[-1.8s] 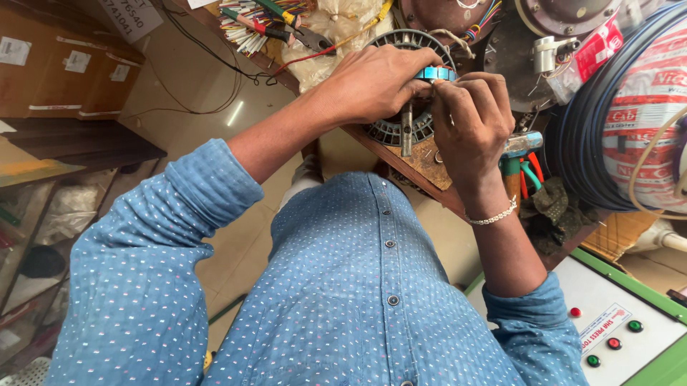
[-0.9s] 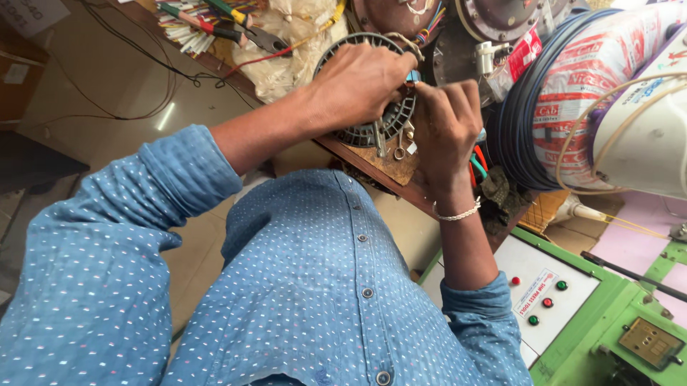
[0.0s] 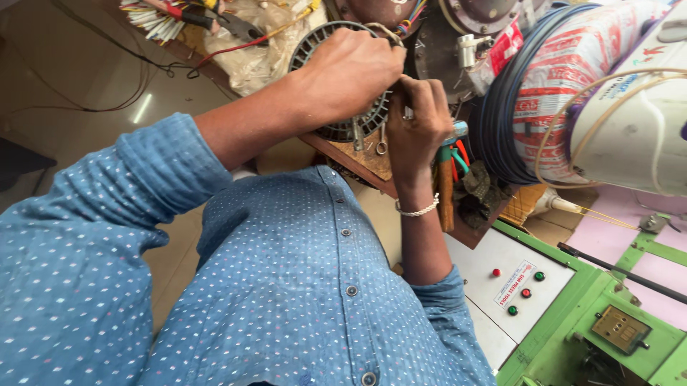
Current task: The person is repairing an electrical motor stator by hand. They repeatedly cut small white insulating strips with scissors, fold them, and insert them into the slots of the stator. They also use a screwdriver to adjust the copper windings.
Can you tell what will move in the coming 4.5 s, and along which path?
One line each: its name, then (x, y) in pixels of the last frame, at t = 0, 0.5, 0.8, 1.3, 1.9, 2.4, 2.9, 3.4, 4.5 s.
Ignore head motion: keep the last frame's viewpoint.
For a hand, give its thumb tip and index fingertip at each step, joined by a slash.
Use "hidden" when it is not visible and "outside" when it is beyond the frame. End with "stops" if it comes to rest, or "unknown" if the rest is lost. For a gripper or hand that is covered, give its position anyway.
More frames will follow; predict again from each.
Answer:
blue stator with copper windings and shaft: (381, 68) (381, 67) (379, 65) (373, 66) (355, 74) (356, 82) (358, 82) (359, 84) (369, 83)
small white insulating strip: (398, 73) (400, 74) (402, 74) (395, 74) (372, 92) (367, 96) (370, 92) hidden hidden
left hand: (377, 76)/(382, 62) (378, 80)/(387, 58) (384, 84)/(400, 53) (383, 85)/(401, 53) (368, 110)/(373, 45) (369, 103)/(363, 58) (373, 97)/(363, 58) (375, 96)/(363, 64) (383, 102)/(371, 74)
right hand: (400, 89)/(403, 80) (404, 77)/(403, 71) (408, 80)/(414, 76) (399, 82)/(404, 73) (367, 105)/(394, 65) (359, 102)/(383, 67) (364, 98)/(385, 67) (366, 102)/(390, 66) (377, 102)/(395, 75)

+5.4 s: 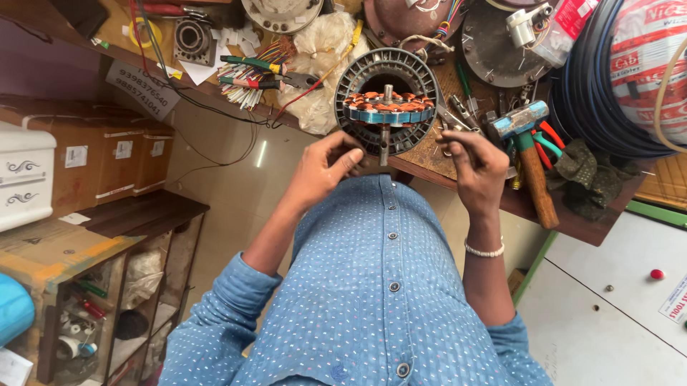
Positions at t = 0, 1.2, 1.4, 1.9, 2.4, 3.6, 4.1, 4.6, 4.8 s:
blue stator with copper windings and shaft: (388, 110) (336, 89) (346, 93) (348, 99) (368, 115) (372, 74) stops
steel scissors: (447, 120) (447, 120) (447, 120) (447, 120) (447, 120) (447, 120) (465, 91) (447, 121) (451, 131)
left hand: (360, 152)/(360, 153) (340, 108)/(338, 67) (348, 107)/(354, 67) (359, 107)/(366, 83) (383, 126)/(385, 96) (374, 81)/(394, 72) (322, 77)/(323, 64) (307, 69)/(303, 40) (289, 67)/(290, 58)
right hand: (449, 141)/(445, 131) (405, 121)/(390, 105) (390, 122)/(378, 94) (387, 121)/(381, 94) (404, 128)/(403, 122) (486, 172)/(499, 170) (480, 133)/(490, 121) (458, 179)/(475, 158) (452, 184)/(478, 154)

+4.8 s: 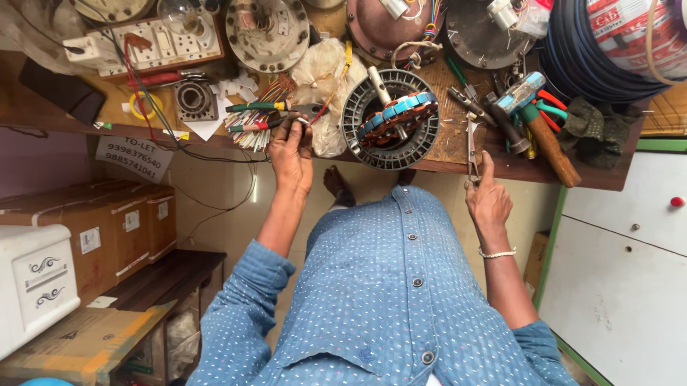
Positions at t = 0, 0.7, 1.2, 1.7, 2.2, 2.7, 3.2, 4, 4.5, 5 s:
steel scissors: (472, 153) (482, 195) (463, 193) (442, 199) (457, 190) (456, 186) (431, 192) (459, 144) (451, 130) (451, 130)
small white insulating strip: (302, 121) (432, 129) (426, 130) (424, 133) (421, 120) (427, 153) (419, 140) (399, 155) (407, 171) (415, 176)
left hand: (296, 119)/(295, 110) (421, 128)/(427, 118) (421, 125)/(423, 122) (419, 125)/(423, 125) (413, 119)/(414, 113) (417, 147)/(424, 138) (414, 133)/(418, 131) (391, 157)/(395, 145) (399, 175)/(399, 173) (407, 176)/(411, 173)
right hand: (470, 186)/(488, 153) (442, 235)/(426, 192) (435, 235)/(414, 199) (434, 237)/(412, 197) (439, 226)/(427, 193) (432, 225)/(421, 187) (422, 246)/(402, 204) (457, 163)/(467, 145) (412, 172)/(413, 157) (418, 180)/(420, 172)

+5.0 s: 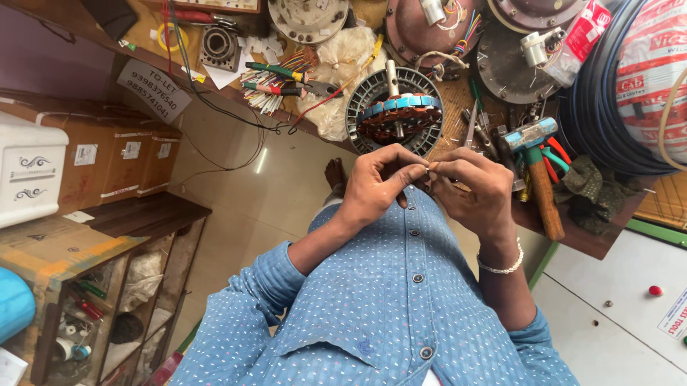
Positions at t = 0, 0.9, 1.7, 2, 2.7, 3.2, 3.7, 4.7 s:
small white insulating strip: (428, 169) (414, 159) (426, 157) (432, 151) (416, 159) (412, 166) (420, 171) (434, 179)
left hand: (421, 168)/(425, 166) (408, 160)/(404, 156) (419, 164)/(419, 155) (423, 161)/(421, 147) (407, 163)/(409, 155) (405, 168)/(407, 170) (406, 177)/(403, 173) (426, 186)/(434, 169)
right hand: (431, 174)/(435, 166) (416, 153)/(420, 151) (425, 159)/(428, 150) (434, 147)/(433, 144) (417, 158)/(426, 153) (412, 170)/(420, 167) (411, 172)/(420, 164) (442, 176)/(440, 176)

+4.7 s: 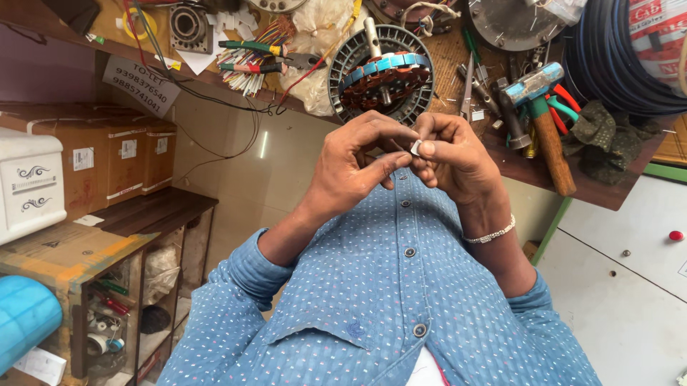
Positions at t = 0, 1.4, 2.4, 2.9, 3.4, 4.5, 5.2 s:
blue stator with copper windings and shaft: (383, 74) (368, 79) (376, 70) (377, 72) (379, 72) (373, 79) (356, 102)
small white insulating strip: (416, 148) (389, 96) (397, 70) (389, 71) (389, 73) (383, 68) (375, 107)
left hand: (405, 158)/(412, 137) (377, 89)/(379, 60) (389, 84)/(386, 45) (386, 73)/(389, 54) (388, 80)/(388, 54) (383, 89)/(385, 61) (376, 120)/(353, 84)
right hand: (424, 143)/(423, 144) (393, 97)/(403, 96) (404, 72)/(405, 69) (399, 75)/(396, 74) (398, 77)/(391, 72) (399, 84)/(386, 78) (374, 114)/(377, 76)

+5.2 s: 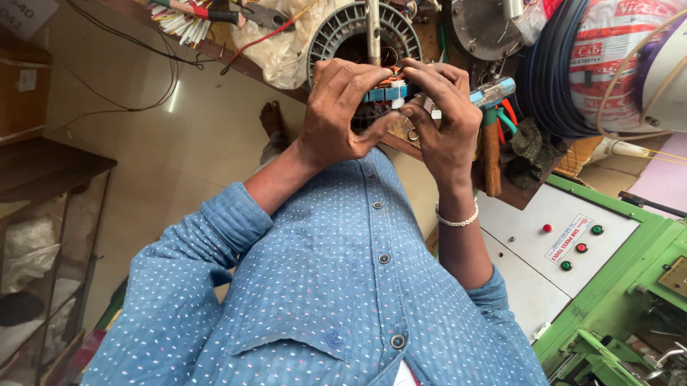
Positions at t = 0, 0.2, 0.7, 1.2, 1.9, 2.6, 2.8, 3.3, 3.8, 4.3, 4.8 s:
blue stator with copper windings and shaft: (378, 91) (376, 95) (371, 104) (373, 105) (379, 98) (383, 98) (382, 98) (380, 92) (384, 63) (399, 65) (383, 57)
small white insulating strip: (397, 102) (392, 104) (388, 97) (390, 100) (447, 37) (463, 118) (454, 129) (439, 139) (466, 125) (472, 100) (421, 55)
left hand: (395, 116)/(384, 71) (394, 112)/(380, 71) (387, 117)/(374, 83) (392, 118)/(377, 87) (402, 124)/(390, 87) (404, 118)/(390, 89) (403, 118)/(389, 90) (402, 104)/(384, 78) (400, 71)/(391, 40) (405, 91)/(421, 29) (386, 77)/(399, 30)
right hand: (392, 108)/(408, 69) (389, 110)/(403, 70) (386, 117)/(397, 85) (394, 104)/(391, 86) (461, 32)/(465, 23) (481, 115)/(461, 119) (468, 126)/(448, 130) (448, 132)/(439, 134) (471, 127)/(467, 121) (471, 99)/(473, 96) (419, 58)/(432, 54)

